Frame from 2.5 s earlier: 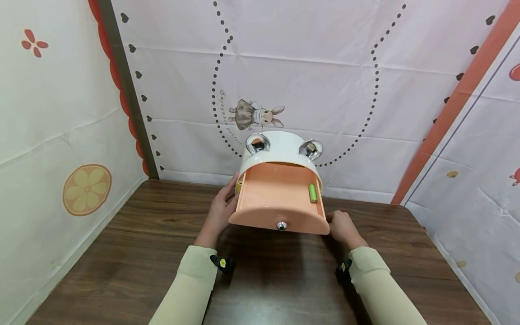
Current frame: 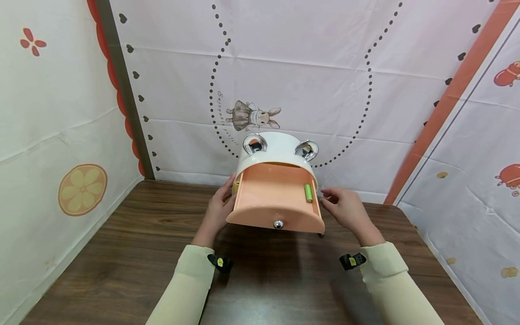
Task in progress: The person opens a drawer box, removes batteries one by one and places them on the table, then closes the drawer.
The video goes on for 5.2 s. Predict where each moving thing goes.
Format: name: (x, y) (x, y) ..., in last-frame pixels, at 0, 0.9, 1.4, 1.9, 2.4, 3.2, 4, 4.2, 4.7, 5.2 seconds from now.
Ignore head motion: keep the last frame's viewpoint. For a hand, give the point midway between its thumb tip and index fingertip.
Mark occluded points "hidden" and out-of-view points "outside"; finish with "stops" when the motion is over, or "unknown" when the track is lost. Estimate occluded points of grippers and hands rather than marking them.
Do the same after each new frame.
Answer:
green battery: (308, 192) (308, 192) (308, 192) (308, 192) (308, 193) (306, 194) (305, 195) (304, 193) (299, 195) (297, 198)
right hand: (318, 196) (315, 190) (312, 191) (306, 194) (302, 200) (302, 195) (298, 198) (296, 198) (291, 199) (288, 201)

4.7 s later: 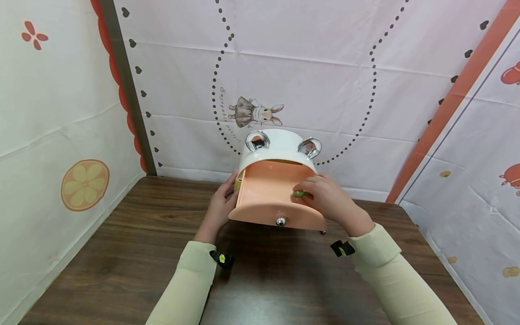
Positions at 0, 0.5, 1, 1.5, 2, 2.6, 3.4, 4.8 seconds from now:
green battery: (301, 193) (300, 195) (299, 195) (301, 192) (304, 190) (312, 189) (322, 188) (331, 192)
right hand: (293, 197) (291, 199) (291, 199) (289, 197) (294, 192) (303, 190) (312, 190) (325, 193)

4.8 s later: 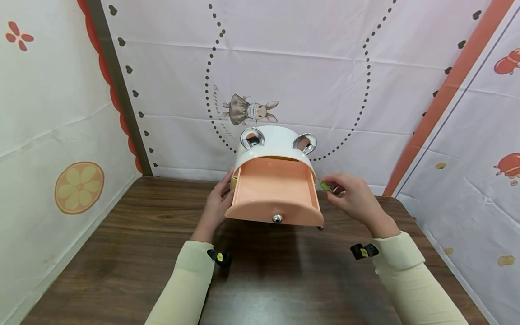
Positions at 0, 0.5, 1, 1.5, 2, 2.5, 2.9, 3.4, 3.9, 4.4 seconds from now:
green battery: (327, 188) (328, 190) (329, 194) (329, 200) (329, 204) (328, 207) (327, 209) (326, 212) (324, 216) (325, 220)
right hand: (321, 189) (325, 190) (326, 195) (326, 201) (326, 205) (326, 207) (325, 210) (322, 214) (320, 216) (321, 220)

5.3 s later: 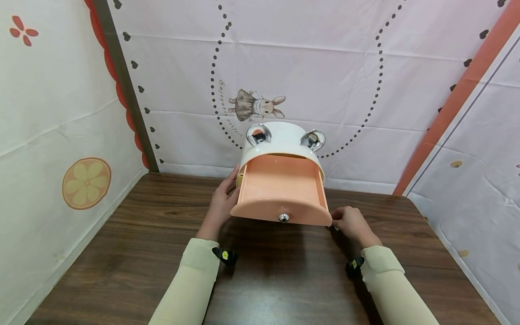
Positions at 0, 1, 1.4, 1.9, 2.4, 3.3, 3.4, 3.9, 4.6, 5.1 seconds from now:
right hand: (328, 222) (333, 210) (334, 203) (333, 197) (329, 193) (325, 188) (324, 187) (316, 186) (301, 187) (292, 187)

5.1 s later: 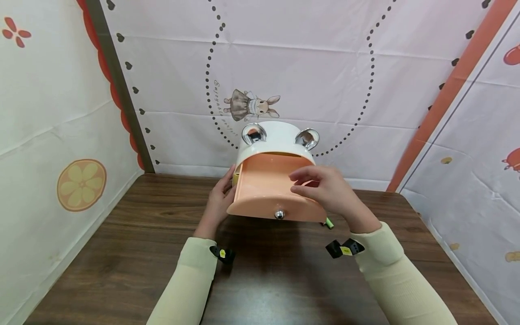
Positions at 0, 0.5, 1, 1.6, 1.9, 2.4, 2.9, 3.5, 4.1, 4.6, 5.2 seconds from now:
right hand: (287, 185) (279, 189) (277, 195) (273, 200) (269, 201) (264, 205) (262, 207) (270, 207) (279, 204) (282, 202) (283, 193)

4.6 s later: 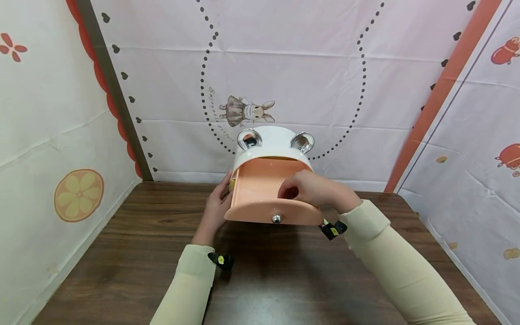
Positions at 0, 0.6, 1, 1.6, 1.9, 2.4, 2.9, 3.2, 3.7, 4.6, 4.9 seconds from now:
green battery with dark markings: hidden (285, 192) (288, 187) (293, 185) (297, 184) (305, 182) (311, 181) (314, 181) (319, 182) (323, 184) (325, 185)
right hand: (278, 205) (279, 196) (284, 191) (289, 188) (295, 185) (302, 185) (306, 184) (311, 183) (316, 183) (321, 185) (322, 186)

